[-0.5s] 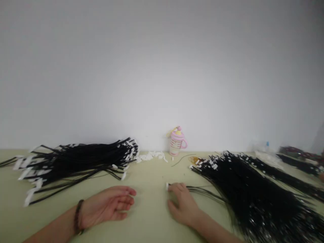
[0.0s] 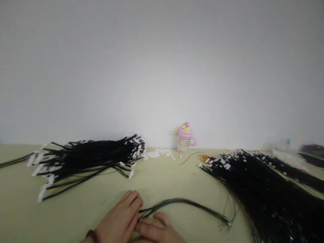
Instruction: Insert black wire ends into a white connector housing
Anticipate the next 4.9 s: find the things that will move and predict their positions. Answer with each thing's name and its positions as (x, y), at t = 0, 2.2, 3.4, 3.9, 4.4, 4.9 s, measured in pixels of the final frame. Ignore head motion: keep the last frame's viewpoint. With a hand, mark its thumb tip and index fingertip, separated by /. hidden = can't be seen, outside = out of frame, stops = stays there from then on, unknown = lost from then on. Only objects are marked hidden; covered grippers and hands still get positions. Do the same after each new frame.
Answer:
black wire bundle with white end connector: (175, 201) (126, 222) (126, 221) (125, 213) (128, 214) (134, 230)
left hand: (138, 209)/(143, 214) (124, 186)/(119, 192) (122, 190)/(125, 190) (123, 187)/(125, 190) (129, 188)/(131, 191) (143, 198)/(143, 206)

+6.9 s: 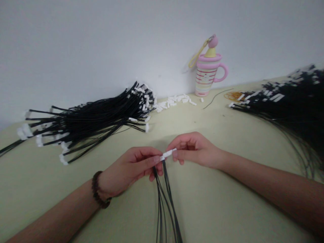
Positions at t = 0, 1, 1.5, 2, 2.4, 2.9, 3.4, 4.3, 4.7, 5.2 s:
black wire bundle with white end connector: (165, 199) (167, 203) (167, 199) (165, 196) (161, 196) (162, 197) (153, 198) (156, 193) stops
white connector housing: (170, 153) (170, 150) (171, 153) (165, 158) (166, 154) (164, 151) (158, 144) (153, 142) stops
left hand: (162, 159)/(167, 162) (162, 155)/(167, 165) (162, 160)/(168, 165) (162, 160)/(168, 164) (161, 156)/(160, 163) (159, 154)/(159, 162) (153, 145)/(153, 151) (151, 145)/(149, 151) stops
right hand: (172, 158)/(168, 153) (168, 160)/(166, 147) (170, 157)/(165, 154) (170, 159)/(172, 156) (164, 167)/(170, 156) (159, 167)/(160, 175) (200, 127)/(194, 123) (186, 161)/(193, 167) (186, 165)/(192, 171) (185, 164)/(191, 171)

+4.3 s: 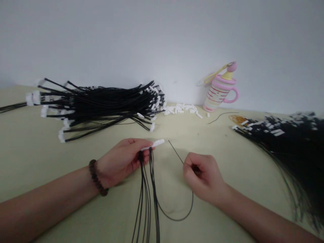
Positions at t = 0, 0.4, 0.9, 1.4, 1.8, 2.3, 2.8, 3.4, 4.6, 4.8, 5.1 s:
black wire bundle with white end connector: (151, 196) (151, 195) (151, 196) (151, 195) (151, 195) (153, 203) (149, 213) (151, 207) (153, 209) stops
white connector housing: (158, 143) (159, 143) (158, 143) (158, 142) (157, 141) (161, 145) (162, 149) stops
left hand: (155, 145)/(152, 151) (155, 145)/(154, 150) (154, 144)/(152, 151) (154, 144)/(151, 150) (153, 143)/(150, 150) (158, 146)/(156, 153) (159, 149)/(156, 158) (158, 149)/(156, 158) (160, 151)/(157, 161) stops
right hand: (186, 170)/(193, 178) (185, 175)/(191, 182) (184, 173)/(189, 182) (183, 172)/(189, 181) (179, 160)/(180, 160) (176, 152)/(170, 145) (172, 162)/(166, 160) (175, 157)/(167, 164) (175, 157)/(171, 169) (174, 160)/(174, 166) (174, 156)/(172, 164)

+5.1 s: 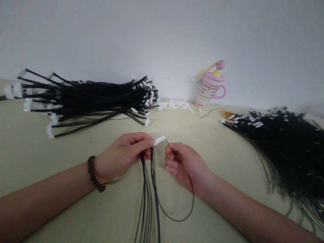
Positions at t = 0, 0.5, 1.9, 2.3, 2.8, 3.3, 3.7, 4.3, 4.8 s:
black wire bundle with white end connector: (152, 193) (151, 194) (151, 199) (149, 197) (148, 208) (150, 208) (151, 209) (151, 199) (151, 201)
white connector housing: (159, 140) (160, 140) (163, 150) (161, 145) (170, 171) (168, 169) (167, 169) (163, 154) (163, 154)
left hand: (156, 142)/(154, 151) (156, 143)/(153, 152) (158, 150)/(153, 161) (157, 146)/(152, 156) (162, 169)/(154, 177) (163, 169)/(156, 176) (162, 170)/(155, 177) (159, 154)/(154, 165) (157, 155)/(153, 165)
right hand: (169, 147)/(168, 153) (167, 146)/(169, 148) (172, 157)/(172, 163) (168, 152)/(167, 154) (171, 152)/(163, 148) (179, 152)/(167, 139) (170, 158)/(165, 163) (158, 170)/(166, 181) (158, 170)/(160, 180)

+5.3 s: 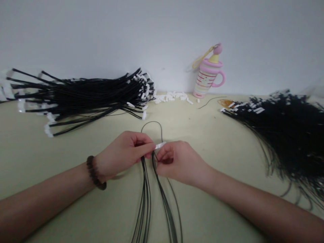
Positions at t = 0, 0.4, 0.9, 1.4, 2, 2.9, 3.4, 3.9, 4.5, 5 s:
black wire bundle with white end connector: (154, 189) (153, 190) (155, 187) (157, 181) (156, 182) (159, 183) stops
left hand: (155, 146)/(151, 156) (157, 147)/(150, 158) (159, 147)/(152, 159) (157, 144)/(152, 155) (157, 143)/(155, 153) (159, 145)/(159, 152) stops
right hand: (160, 168)/(157, 168) (219, 108)/(213, 112) (220, 93)/(216, 84) (169, 154)/(175, 161) (167, 152)/(165, 156) (164, 154)/(160, 158) (163, 155)/(161, 158) (161, 154)/(162, 161) (161, 152)/(164, 160) (162, 151)/(164, 158)

